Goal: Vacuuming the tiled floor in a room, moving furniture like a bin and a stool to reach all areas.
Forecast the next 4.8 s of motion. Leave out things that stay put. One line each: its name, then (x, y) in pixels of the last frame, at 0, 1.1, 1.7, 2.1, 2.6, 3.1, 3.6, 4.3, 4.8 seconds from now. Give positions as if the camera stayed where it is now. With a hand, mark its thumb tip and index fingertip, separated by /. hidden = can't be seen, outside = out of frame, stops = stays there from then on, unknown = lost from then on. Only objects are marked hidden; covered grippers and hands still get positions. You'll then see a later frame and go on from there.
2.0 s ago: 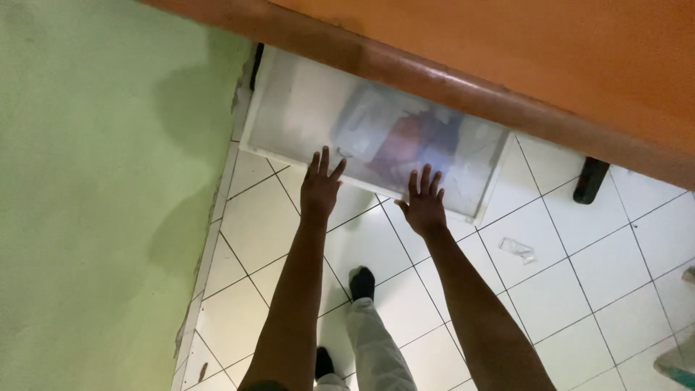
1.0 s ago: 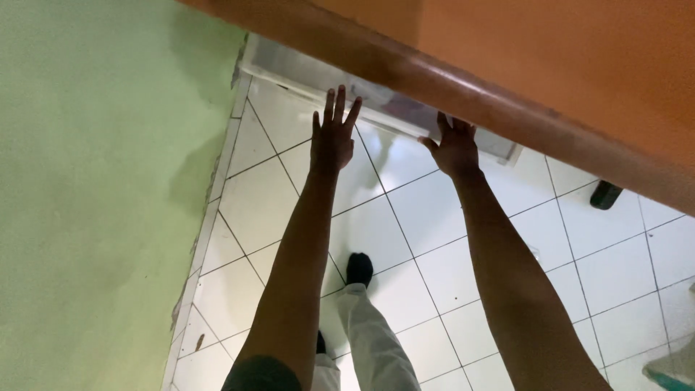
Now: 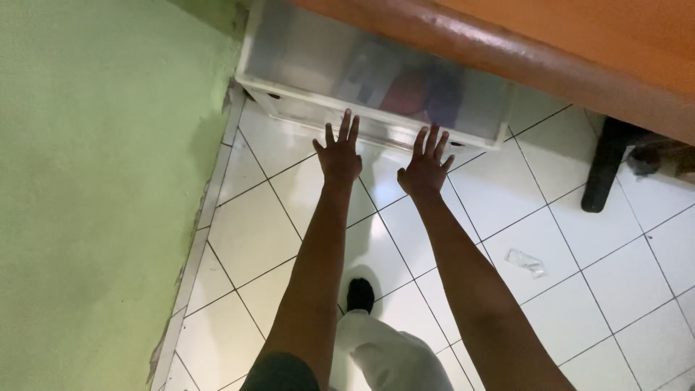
translucent plastic storage bin: (375, 87) (325, 84) stops
left hand: (355, 158)/(356, 115) (335, 236)/(323, 199) outside outside outside outside outside outside outside
right hand: (402, 173)/(426, 127) (423, 220)/(447, 189) outside outside outside outside outside outside outside

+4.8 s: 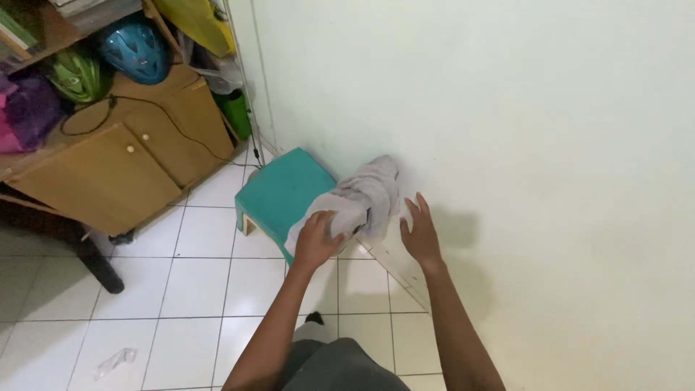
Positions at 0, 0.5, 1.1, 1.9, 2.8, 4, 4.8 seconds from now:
stacked teal and cream plastic chairs with towel: (304, 204) (304, 189) (305, 168) (252, 264) outside outside outside
left hand: (342, 235)/(332, 212) (318, 228)/(303, 228) (311, 217)/(304, 211) (202, 250)/(174, 269) outside outside outside
right hand: (401, 220)/(407, 198) (380, 200)/(370, 163) (364, 167)/(359, 150) (255, 201)/(248, 180) outside outside outside

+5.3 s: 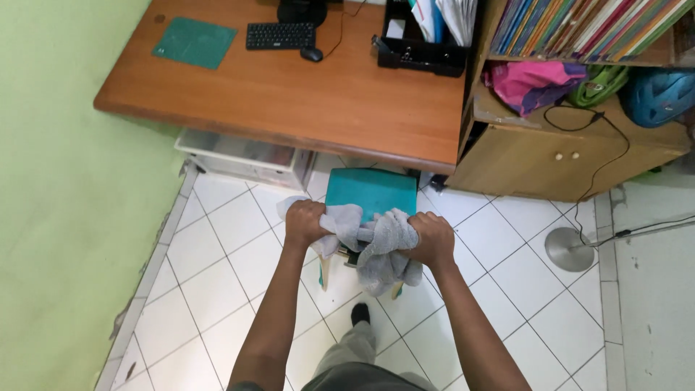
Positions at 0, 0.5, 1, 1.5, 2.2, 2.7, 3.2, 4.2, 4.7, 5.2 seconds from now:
stacked teal and cream plastic chairs with towel: (369, 217) (374, 249) (370, 250) (371, 250) (354, 234) (346, 223) (343, 206) (340, 206) (347, 201) (312, 210)
left hand: (338, 224)/(323, 216) (336, 287)/(326, 267) (349, 300)/(351, 276) (341, 289)/(343, 275) (319, 270)/(320, 259) (314, 250)/(313, 237) (314, 219)/(311, 205) (314, 197)/(310, 185) (315, 194)/(317, 177) (318, 242)/(321, 212)
right hand: (397, 246)/(409, 230) (398, 311)/(404, 283) (382, 320)/(392, 277) (388, 308)/(386, 278) (366, 282)/(359, 258) (360, 261)/(355, 237) (357, 231)/(350, 208) (354, 209)/(350, 187) (353, 210)/(355, 182) (364, 264)/(389, 252)

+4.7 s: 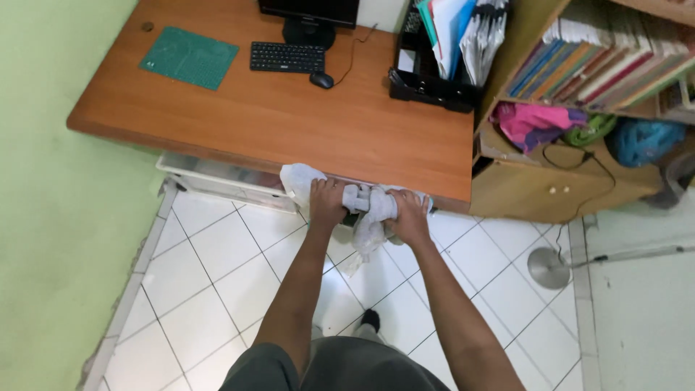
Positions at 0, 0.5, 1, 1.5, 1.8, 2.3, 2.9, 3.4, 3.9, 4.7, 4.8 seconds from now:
stacked teal and cream plastic chairs with towel: (367, 209) (329, 219) stops
left hand: (342, 205)/(345, 186) (358, 262)/(363, 230) (433, 374)/(454, 347) outside outside outside outside outside outside outside outside
right hand: (386, 223)/(388, 193) (407, 284)/(434, 271) outside outside outside outside outside outside outside outside outside

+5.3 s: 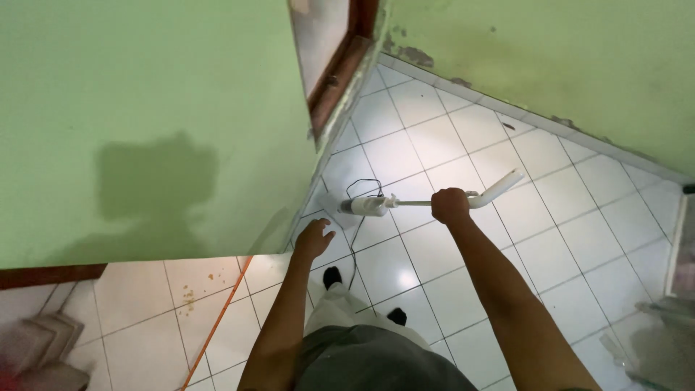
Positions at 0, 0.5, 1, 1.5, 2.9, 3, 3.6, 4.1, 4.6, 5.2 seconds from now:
white stick vacuum cleaner: (375, 205) (434, 241) (447, 246) (454, 238) (449, 221) (448, 220) (466, 219) (462, 226) (463, 221) (443, 220)
black power cord: (353, 250) (353, 250) (353, 250) (353, 250) (353, 250) (353, 250) (353, 250) (353, 250) (400, 198) (388, 194)
left hand: (334, 233)/(328, 223) (375, 233)/(371, 223) (391, 229)/(387, 219) (397, 212)/(393, 204) (394, 199)/(391, 194) (393, 200)/(391, 195) (386, 209)/(385, 204) (391, 211)/(389, 201) (385, 212)/(385, 205) (378, 207)/(376, 215)
right hand: (440, 207)/(447, 211) (498, 273)/(517, 282) (498, 291)/(511, 300) (500, 275)/(500, 279) (453, 237)/(456, 227) (454, 235)/(456, 225) (467, 244)/(476, 233) (450, 251)/(464, 245) (448, 244)/(464, 238) (438, 243)/(447, 231)

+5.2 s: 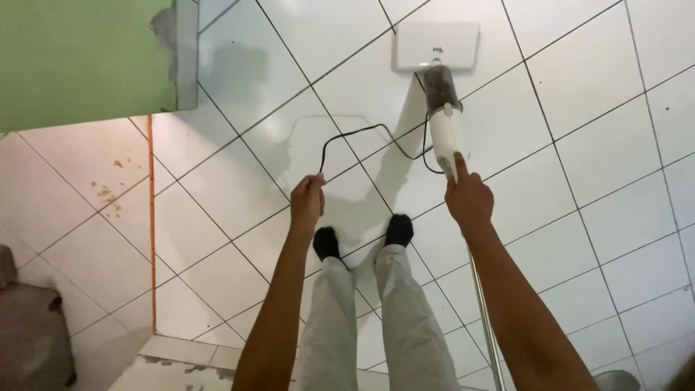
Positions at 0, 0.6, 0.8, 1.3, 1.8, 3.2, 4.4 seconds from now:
white stick vacuum cleaner: (446, 133) (449, 138) (450, 143) (445, 140) (444, 200) (327, 202) outside
black power cord: (329, 140) (316, 160) (310, 159) (296, 167) (313, 231) (181, 248) outside
left hand: (321, 174)/(326, 186) (311, 202)/(318, 210) (298, 202)/(308, 215) (286, 213)/(296, 224) (287, 266)/(301, 278) (76, 224)/(87, 265) outside
right hand: (449, 178)/(460, 150) (459, 186)/(470, 183) (462, 185)/(479, 186) (528, 221)/(530, 221) (587, 317)/(588, 311) (376, 311)/(426, 299) outside

